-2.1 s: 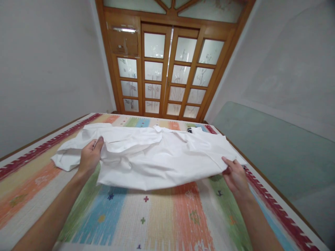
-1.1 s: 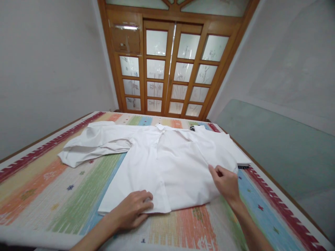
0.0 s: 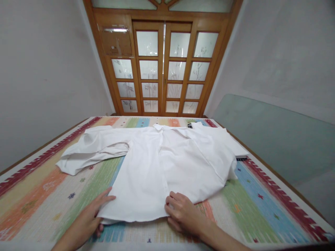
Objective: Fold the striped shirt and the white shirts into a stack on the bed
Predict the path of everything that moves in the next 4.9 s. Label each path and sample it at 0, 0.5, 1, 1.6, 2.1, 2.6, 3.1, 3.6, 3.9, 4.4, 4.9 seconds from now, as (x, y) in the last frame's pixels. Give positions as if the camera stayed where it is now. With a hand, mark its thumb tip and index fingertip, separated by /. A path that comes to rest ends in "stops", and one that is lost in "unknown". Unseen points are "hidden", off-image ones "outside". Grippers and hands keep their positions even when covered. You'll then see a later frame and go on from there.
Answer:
left hand: (105, 216)/(116, 197) (122, 181)/(121, 175) (127, 145)/(127, 142) (145, 147)/(145, 146) (160, 154)/(156, 154) (163, 152)/(162, 155) (178, 136)/(175, 137) (177, 141)/(177, 136) (176, 137)/(177, 135) (162, 131)/(163, 132) (162, 131)/(163, 132)
right hand: (168, 217)/(169, 215) (170, 221)/(169, 221) (169, 225)/(167, 223) (212, 181)/(211, 180) (236, 166)/(237, 165) (230, 161)/(235, 158) (193, 186)/(177, 175) (198, 208)/(185, 189) (187, 225)/(185, 219) (201, 205)/(193, 189) (225, 202)/(226, 202)

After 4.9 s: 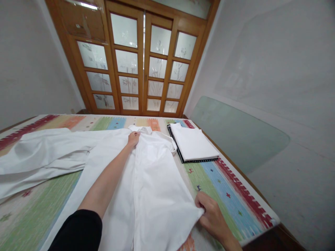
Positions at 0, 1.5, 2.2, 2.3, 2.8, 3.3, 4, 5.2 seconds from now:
white long-sleeved button shirt: (135, 181) (138, 184) (134, 187) (134, 189) (134, 189) (136, 185) (137, 182) (138, 183)
left hand: (139, 134)/(140, 135) (130, 152)/(130, 147) outside/(52, 243) outside/(51, 241) outside (139, 250)/(134, 237) (145, 219)/(138, 220) (143, 163)/(143, 155)
right hand: (199, 211)/(200, 212) (201, 218)/(199, 208) (202, 225)/(203, 215) (202, 223)/(202, 211) (207, 223)/(203, 218) (176, 240)/(174, 235) (171, 214)/(172, 214) (174, 135)/(175, 139)

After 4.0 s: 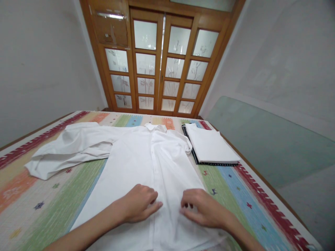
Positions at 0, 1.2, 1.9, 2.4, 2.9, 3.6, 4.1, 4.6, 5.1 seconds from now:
left hand: (159, 208)/(152, 208) (158, 158)/(157, 151) (157, 157)/(157, 152) (158, 158)/(158, 153) (158, 159)/(158, 153) (158, 161)/(159, 153) (161, 163)/(157, 151) (164, 168)/(156, 151) (160, 163)/(155, 151)
right hand: (184, 209)/(184, 210) (189, 134)/(190, 138) (197, 131)/(195, 135) (189, 148)/(190, 151) (205, 133)/(205, 134) (216, 131)/(214, 136) (206, 141)/(212, 140) (222, 144)/(219, 141) (195, 170)/(197, 168)

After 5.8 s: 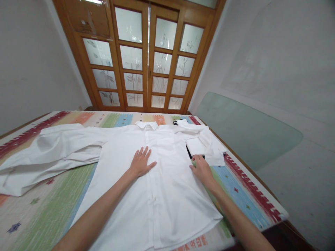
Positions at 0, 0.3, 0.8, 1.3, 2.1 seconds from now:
left hand: (155, 163)/(150, 151) (156, 165)/(153, 151) (154, 157)/(145, 149) (156, 199)/(151, 170) (148, 182)/(150, 179)
right hand: (190, 165)/(190, 162) (179, 183)/(175, 171) (184, 185)/(180, 171) (183, 185)/(180, 171) (184, 215)/(178, 191)

